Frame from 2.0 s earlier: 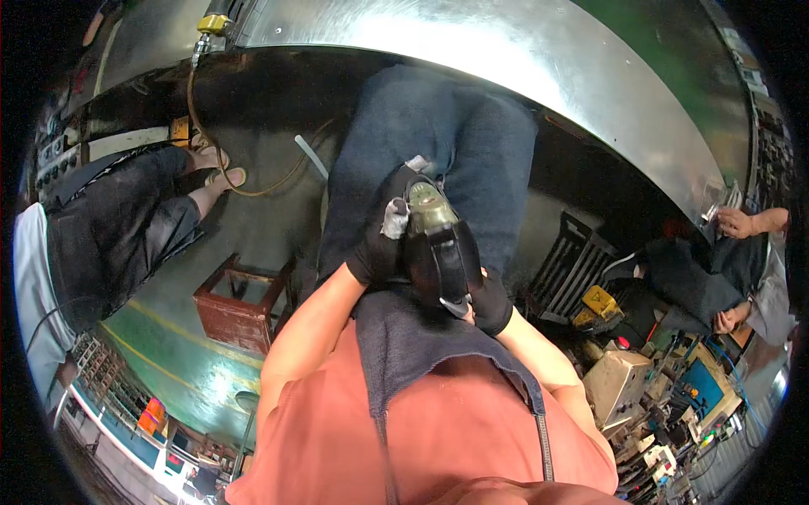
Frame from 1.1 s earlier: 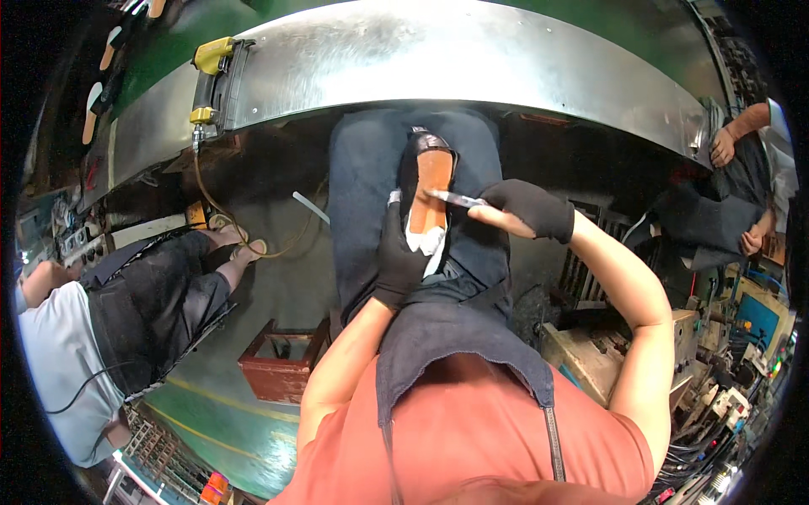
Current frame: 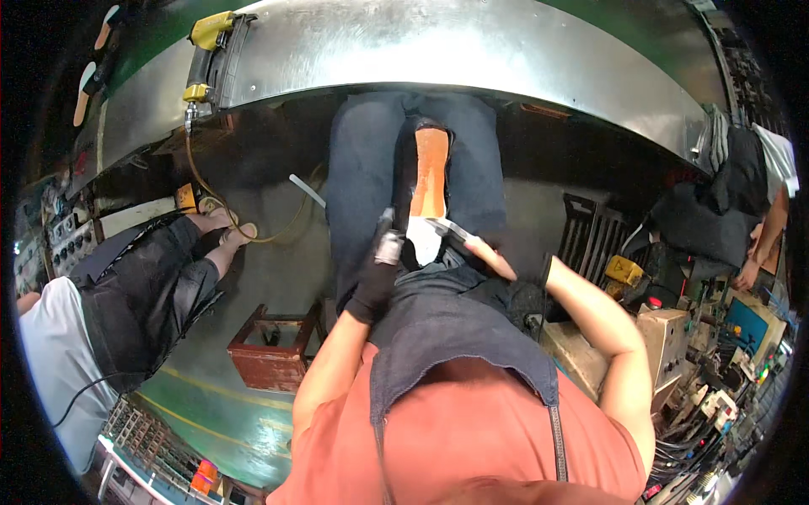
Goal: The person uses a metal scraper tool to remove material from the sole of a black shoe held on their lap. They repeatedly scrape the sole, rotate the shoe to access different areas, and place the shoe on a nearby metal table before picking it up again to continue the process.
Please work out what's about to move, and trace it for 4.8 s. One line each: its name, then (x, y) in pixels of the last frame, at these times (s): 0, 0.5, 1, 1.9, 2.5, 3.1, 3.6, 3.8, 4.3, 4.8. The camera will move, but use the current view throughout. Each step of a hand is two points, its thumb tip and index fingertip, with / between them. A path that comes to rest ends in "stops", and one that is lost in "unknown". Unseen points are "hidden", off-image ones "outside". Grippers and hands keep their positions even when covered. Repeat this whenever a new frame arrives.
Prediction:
metal lasting pliers: (453, 234) (408, 300) (428, 293) (497, 240) (466, 223) (466, 219) (481, 207) (504, 197) (452, 319) (494, 226)
black shoe with tan and white sole: (426, 189) (432, 187) (436, 189) (448, 185) (440, 176) (436, 177) (453, 177) (450, 176) (460, 181) (448, 185)
left hand: (399, 233)/(409, 217) (437, 242)/(434, 215) (436, 252)/(410, 207) (433, 214)/(411, 177) (439, 214)/(399, 178) (413, 169)/(427, 185) (433, 185)/(428, 167) (446, 191)/(421, 159) (466, 223)/(431, 161) (457, 227)/(419, 156)
right hand: (466, 250)/(470, 249) (432, 291)/(443, 276) (451, 297)/(469, 275) (509, 261)/(500, 272) (481, 234)/(494, 231) (481, 235)/(486, 246) (503, 224)/(518, 206) (530, 225)/(545, 212) (481, 311)/(483, 274) (501, 244)/(495, 255)

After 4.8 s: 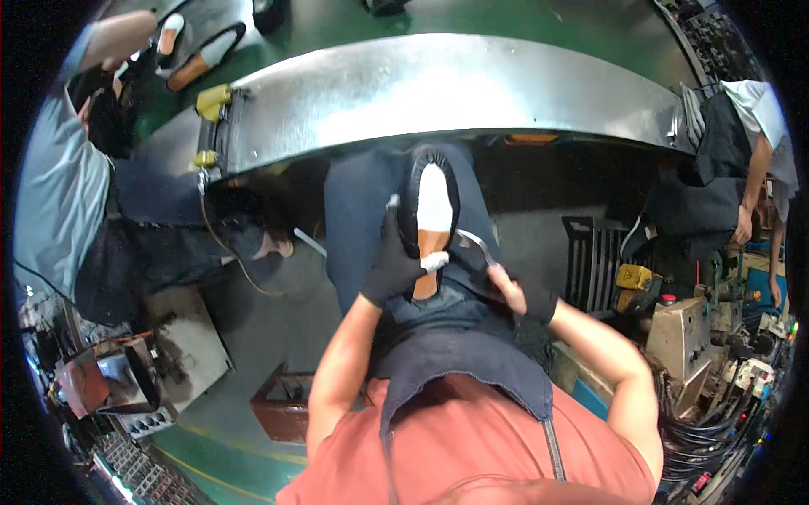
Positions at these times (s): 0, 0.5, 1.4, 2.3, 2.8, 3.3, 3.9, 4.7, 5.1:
metal lasting pliers: (479, 252) (474, 244) (452, 209) (465, 210) (454, 250) (408, 211) (412, 226) (416, 247) (431, 261)
black shoe with tan and white sole: (430, 221) (319, 38) (213, 55) stops
black shoe with tan and white sole: (269, 13) (269, 13) (270, 4) (316, 177) (395, 231) (400, 218) (431, 304) (398, 237) (399, 238)
left hand: (443, 258)/(399, 198) (328, 27)/(324, 16) (272, 8)/(262, 6) (262, 199)/(245, 154) (388, 168)/(402, 174) (356, 147)/(410, 160) (388, 259)/(412, 233) (399, 207)/(401, 201) (400, 207)/(405, 201)
right hand: (487, 267)/(486, 280) (480, 249)/(467, 271) (459, 200)/(451, 238) (473, 210)/(456, 242) (476, 273)/(468, 303) (419, 232)/(420, 259) (458, 358)/(462, 334) (429, 270)/(431, 284) (444, 281)/(450, 291)

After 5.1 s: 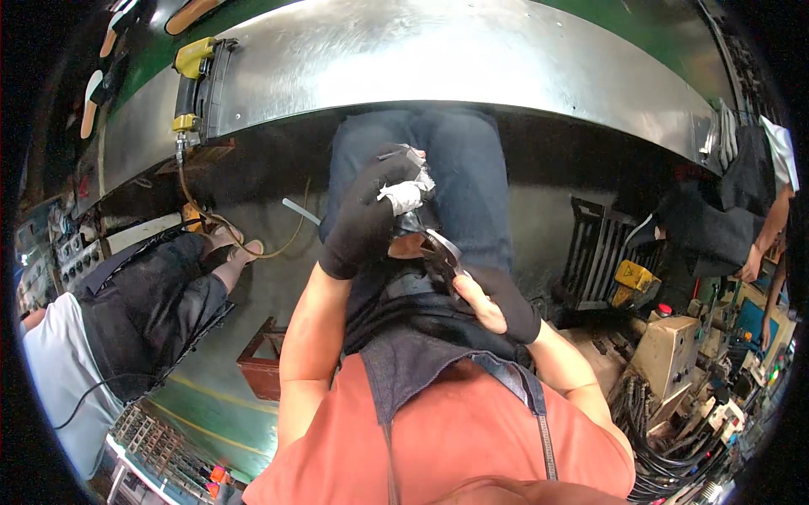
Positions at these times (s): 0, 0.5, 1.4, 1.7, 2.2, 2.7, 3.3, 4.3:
metal lasting pliers: (442, 256) (428, 236) (461, 257) (473, 265) (474, 199) (456, 223) (451, 230) (498, 257)
black shoe with tan and white sole: (407, 221) (402, 216) (438, 290) (425, 229) (430, 194) (428, 185) (419, 195) (386, 253)
left hand: (416, 202)/(422, 190) (415, 200)/(420, 191) (428, 302)/(431, 234) (409, 236)/(412, 200) (436, 231)/(396, 191) (428, 201)/(401, 162) (398, 248)/(399, 232) (341, 302)/(312, 244)
right hand: (455, 283)/(458, 291) (430, 267)/(428, 267) (443, 323)/(438, 303) (455, 299)/(449, 299) (487, 222)/(489, 233) (470, 227)/(481, 249) (468, 247)/(482, 243) (521, 279)/(525, 276)

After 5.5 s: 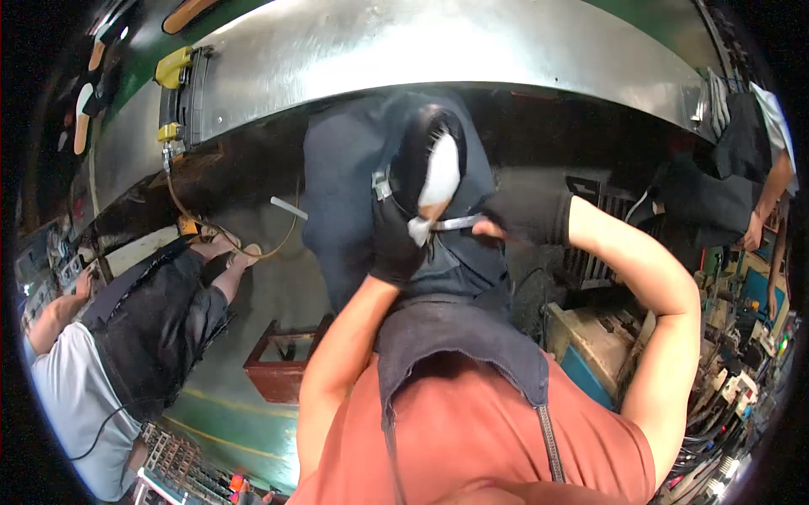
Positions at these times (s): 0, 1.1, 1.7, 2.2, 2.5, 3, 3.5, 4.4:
metal lasting pliers: (455, 223) (446, 206) (400, 261) (440, 210) (459, 206) (459, 205) (471, 240) (486, 234)
black shoe with tan and white sole: (430, 170) (421, 175) (423, 171) (417, 173) (420, 179) (407, 171) (418, 173) (404, 187)
left hand: (422, 207)/(386, 177) (411, 193)/(428, 187) (424, 237)/(435, 234) (394, 180)/(419, 174) (396, 186)/(416, 180) (409, 182)/(386, 158) (401, 164)/(395, 153) (440, 227)/(395, 137)
right hand: (477, 231)/(494, 230) (459, 237)/(467, 251) (436, 265)/(443, 239) (452, 239)/(462, 247) (477, 234)/(489, 229) (485, 225)/(500, 215) (490, 260)/(501, 254) (494, 247)/(480, 266)

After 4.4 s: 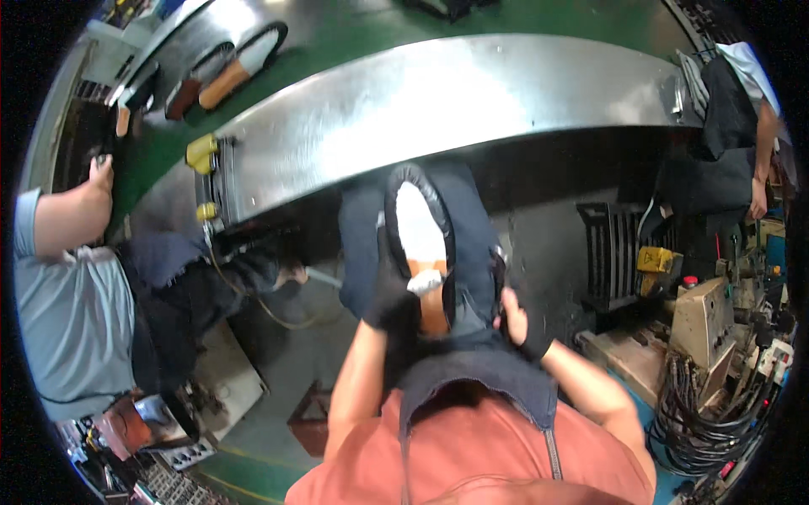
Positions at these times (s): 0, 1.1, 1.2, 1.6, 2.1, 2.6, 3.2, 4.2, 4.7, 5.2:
metal lasting pliers: (498, 278) (460, 230) (459, 233) (463, 230) (484, 237) (441, 257) (440, 257) hidden hidden hidden
black shoe with tan and white sole: (243, 66) (278, 31) (280, 30) (275, 102) (396, 296) (419, 271) (413, 263) (442, 320) (430, 321) (427, 315)
black shoe with tan and white sole: (422, 246) (138, 94) (138, 94) (138, 94) (138, 94) (138, 94) (138, 94) hidden hidden hidden
left hand: (448, 279)/(401, 208) (288, 62)/(253, 63) (295, 64)/(257, 65) (274, 171)/(264, 154) (398, 232)/(394, 215) (391, 221)/(418, 214) (378, 218)/(422, 219) (458, 352)/(440, 298) (449, 338)/(419, 302) (401, 303)/(394, 265)
right hand: (506, 288)/(497, 308) (460, 225)/(463, 256) (461, 227)/(462, 253) (465, 224)/(460, 243) (497, 259)/(479, 282) (464, 268)/(444, 286) (455, 274)/(454, 288) (483, 369)/(473, 347) (485, 371)/(482, 348) (476, 354)/(460, 341)

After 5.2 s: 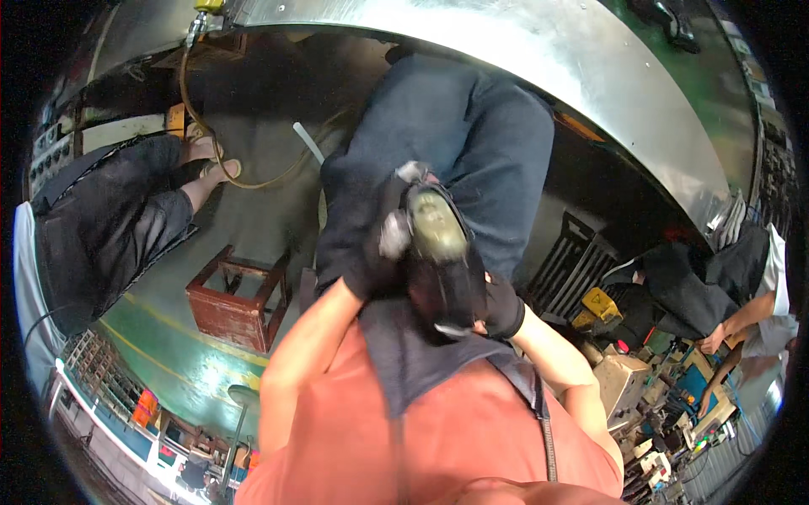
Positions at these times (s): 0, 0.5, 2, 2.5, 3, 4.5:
metal lasting pliers: hidden (481, 164) (486, 249) (480, 238) (427, 291) (480, 220)
black shoe with tan and white sole: (442, 259) (444, 189) (448, 181) (450, 187) (460, 187) (455, 141)
left hand: (411, 224)/(417, 173) (437, 172)/(417, 138) (424, 217)/(420, 202) (426, 233)/(428, 215) (450, 268)/(427, 205) (453, 178)/(432, 141)
right hand: (452, 319)/(442, 295) (501, 170)/(463, 194) (497, 272)/(492, 275) (494, 269)/(499, 266) (460, 300)/(477, 283) (492, 234)/(503, 235)

